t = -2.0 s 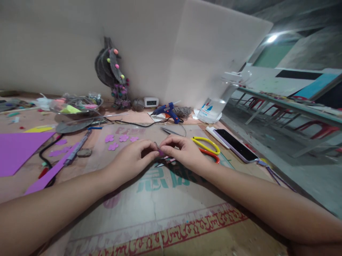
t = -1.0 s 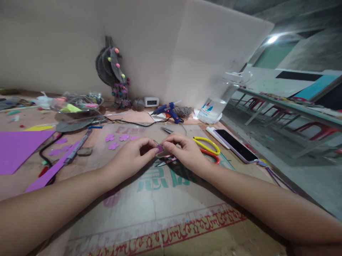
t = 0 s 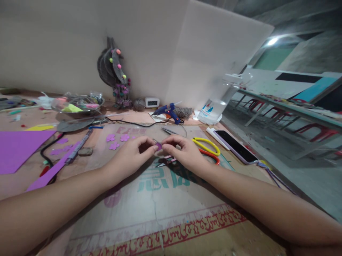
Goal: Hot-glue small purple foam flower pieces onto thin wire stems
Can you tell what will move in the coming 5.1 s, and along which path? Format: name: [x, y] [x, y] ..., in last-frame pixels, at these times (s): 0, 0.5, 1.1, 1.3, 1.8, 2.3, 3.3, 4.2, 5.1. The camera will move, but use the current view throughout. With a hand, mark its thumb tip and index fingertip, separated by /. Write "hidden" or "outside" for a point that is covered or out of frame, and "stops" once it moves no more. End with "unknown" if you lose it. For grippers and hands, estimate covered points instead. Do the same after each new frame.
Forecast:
left hand: [158, 147]/[158, 150] [153, 139]/[158, 133] [156, 145]/[158, 142] [158, 146]/[157, 146] [157, 143]/[160, 146] [154, 138]/[152, 143] [160, 146]/[161, 153] stops

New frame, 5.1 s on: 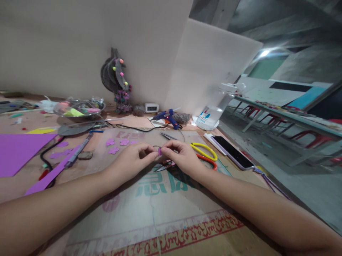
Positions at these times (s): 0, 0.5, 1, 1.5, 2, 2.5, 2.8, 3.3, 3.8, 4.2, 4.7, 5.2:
purple foam flower on thin stem: [159, 151] [156, 146] [155, 144] [157, 147] [158, 149] [158, 149] [157, 150] stops
pink thread snips: [166, 166] [166, 166] [170, 151] [169, 147] [169, 149] [170, 146] [168, 147] stops
left hand: [159, 153]/[159, 159] [154, 148]/[155, 150] [154, 147]/[154, 151] [156, 149]/[155, 155] [157, 151]/[156, 158] [156, 152]/[154, 159] stops
right hand: [161, 149]/[162, 152] [166, 151]/[164, 153] [173, 151]/[165, 152] [169, 151]/[165, 146] [169, 151]/[165, 150] [168, 150]/[166, 145] stops

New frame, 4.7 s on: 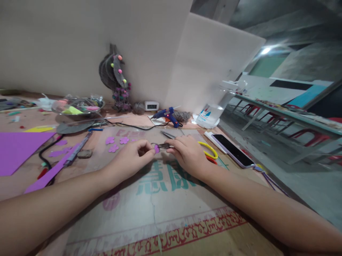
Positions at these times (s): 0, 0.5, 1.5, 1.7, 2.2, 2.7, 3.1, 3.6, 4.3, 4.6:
purple foam flower on thin stem: [157, 149] [157, 150] [158, 146] [158, 147] [158, 148] [159, 150] [154, 142] [156, 142] [158, 145] [158, 146]
pink thread snips: [167, 146] [167, 146] [170, 143] [169, 144] [169, 146] [169, 148] [162, 162] [161, 173] stops
left hand: [155, 151]/[152, 157] [155, 152]/[152, 158] [155, 149]/[155, 154] [156, 149]/[157, 154] [155, 149]/[157, 153] [156, 150]/[158, 155] [153, 144]/[153, 148] [154, 144]/[154, 149] [155, 147]/[155, 153] [156, 148]/[156, 154]
right hand: [167, 149]/[166, 143] [167, 149]/[166, 144] [172, 145]/[167, 142] [171, 148]/[166, 142] [170, 149]/[165, 144] [169, 150]/[164, 147] [160, 173]/[156, 156] [167, 133]/[171, 143] [160, 140]/[160, 145] [159, 143]/[160, 147]

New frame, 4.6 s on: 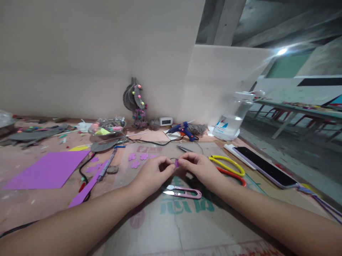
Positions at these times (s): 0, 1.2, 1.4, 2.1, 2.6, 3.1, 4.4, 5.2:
blue hot glue gun: [182, 129] [182, 129] [182, 129] [182, 129] [182, 129] [182, 129] [179, 128] [203, 133]
left hand: [175, 165]/[175, 171] [176, 165]/[176, 169] [176, 164]/[176, 169] [174, 161]/[176, 164] [174, 160]/[175, 166] [173, 159]/[172, 166] [170, 158]/[171, 163] [171, 159]/[171, 165]
right hand: [178, 161]/[179, 164] [179, 160]/[178, 165] [180, 158]/[177, 160] [178, 158]/[181, 162] [183, 157]/[182, 147] [183, 156]/[182, 160] [181, 133]/[183, 131] [197, 143]/[195, 144]

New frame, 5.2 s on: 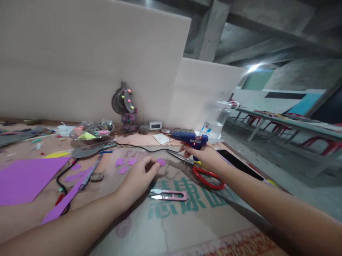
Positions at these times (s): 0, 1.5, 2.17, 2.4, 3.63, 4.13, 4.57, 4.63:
blue hot glue gun: [189, 138] [191, 169] stops
right hand: [184, 147]/[182, 148] [183, 175]/[190, 175] stops

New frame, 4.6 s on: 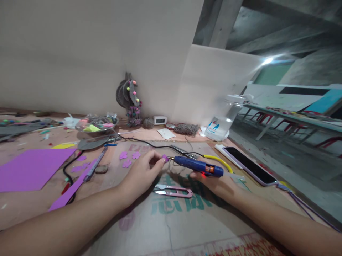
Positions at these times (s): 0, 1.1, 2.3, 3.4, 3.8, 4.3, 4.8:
purple foam flower on thin stem: [165, 159] [160, 152] [164, 155] [169, 160] [167, 174] [172, 167] [171, 164]
blue hot glue gun: [198, 166] [203, 165] [177, 128] stops
left hand: [164, 158]/[164, 164] [159, 152]/[158, 157] [162, 155]/[162, 160] [169, 165]/[168, 167] [161, 168]/[169, 158] [167, 161]/[166, 168] [168, 161]/[164, 172]
right hand: [189, 171]/[196, 172] [195, 171]/[195, 167] [183, 132]/[183, 130] [172, 161]/[171, 161] [171, 171]/[171, 173] [175, 166]/[176, 168] [174, 163]/[175, 166]

